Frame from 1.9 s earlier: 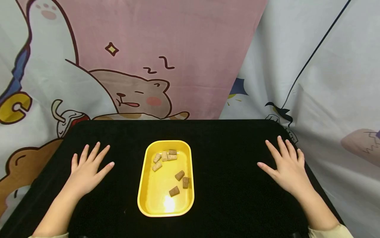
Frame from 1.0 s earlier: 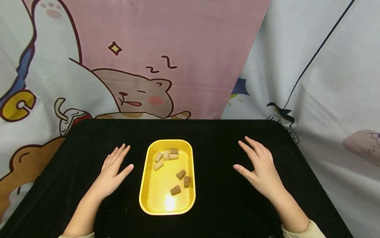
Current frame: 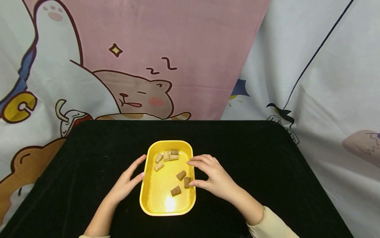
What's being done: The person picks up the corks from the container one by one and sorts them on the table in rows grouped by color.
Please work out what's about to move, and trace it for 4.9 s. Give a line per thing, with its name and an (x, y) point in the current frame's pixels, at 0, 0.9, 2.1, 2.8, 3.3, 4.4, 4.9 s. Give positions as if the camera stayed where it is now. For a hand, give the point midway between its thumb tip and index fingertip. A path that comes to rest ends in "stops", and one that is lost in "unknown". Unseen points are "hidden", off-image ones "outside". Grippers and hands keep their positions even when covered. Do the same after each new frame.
dark brown cork: (176, 191) (176, 191) (175, 191) (175, 183) (179, 178) (207, 153) (208, 155)
right hand: (192, 174) (180, 186) (180, 192) (179, 184) (185, 179) (212, 151) (212, 151)

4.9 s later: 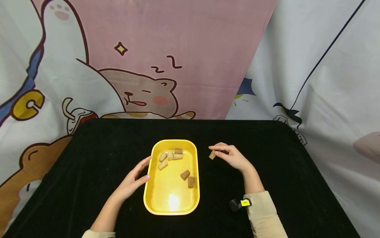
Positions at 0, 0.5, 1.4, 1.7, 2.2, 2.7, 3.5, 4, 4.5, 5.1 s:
right hand: (217, 151) (213, 155) (212, 156) (213, 150) (199, 161) (189, 172) (187, 176) (187, 177) (187, 178) (186, 173)

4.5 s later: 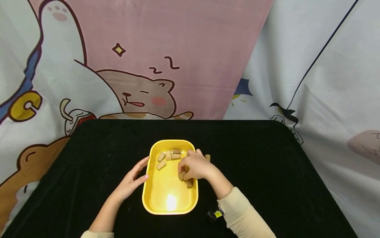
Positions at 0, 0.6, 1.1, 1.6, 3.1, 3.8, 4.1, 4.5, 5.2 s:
dark brown cork: (182, 175) (181, 171) (190, 161) (208, 149) (216, 159) stops
right hand: (185, 177) (184, 173) (193, 163) (213, 151) (222, 158) (217, 149) (207, 156) (197, 167) (190, 180)

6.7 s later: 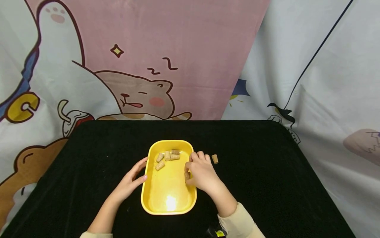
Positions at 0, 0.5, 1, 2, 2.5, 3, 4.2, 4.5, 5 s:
dark brown cork: (188, 177) (188, 168) (200, 158) (223, 150) (226, 153) (224, 159) stops
right hand: (190, 180) (192, 170) (205, 160) (229, 150) (231, 153) (229, 159) (229, 150) (222, 148) (196, 148)

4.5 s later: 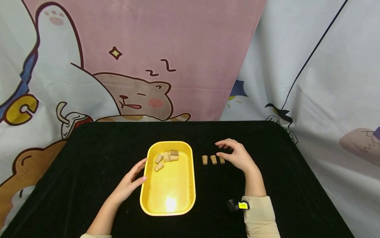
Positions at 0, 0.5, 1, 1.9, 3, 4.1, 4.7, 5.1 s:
right hand: (220, 149) (195, 149) (182, 150) (177, 153) (177, 155) (174, 155) (174, 150) (176, 147)

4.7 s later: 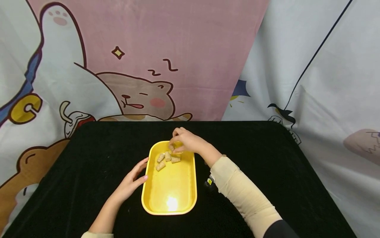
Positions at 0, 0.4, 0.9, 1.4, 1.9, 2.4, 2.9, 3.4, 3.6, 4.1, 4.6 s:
dark brown cork: (172, 149) (174, 145) (180, 145) (191, 150) (211, 150) (229, 152) (234, 158) (232, 159) stops
right hand: (175, 150) (178, 147) (184, 147) (196, 151) (217, 151) (236, 153) (241, 158) (238, 160) (238, 160) (239, 154) (233, 149)

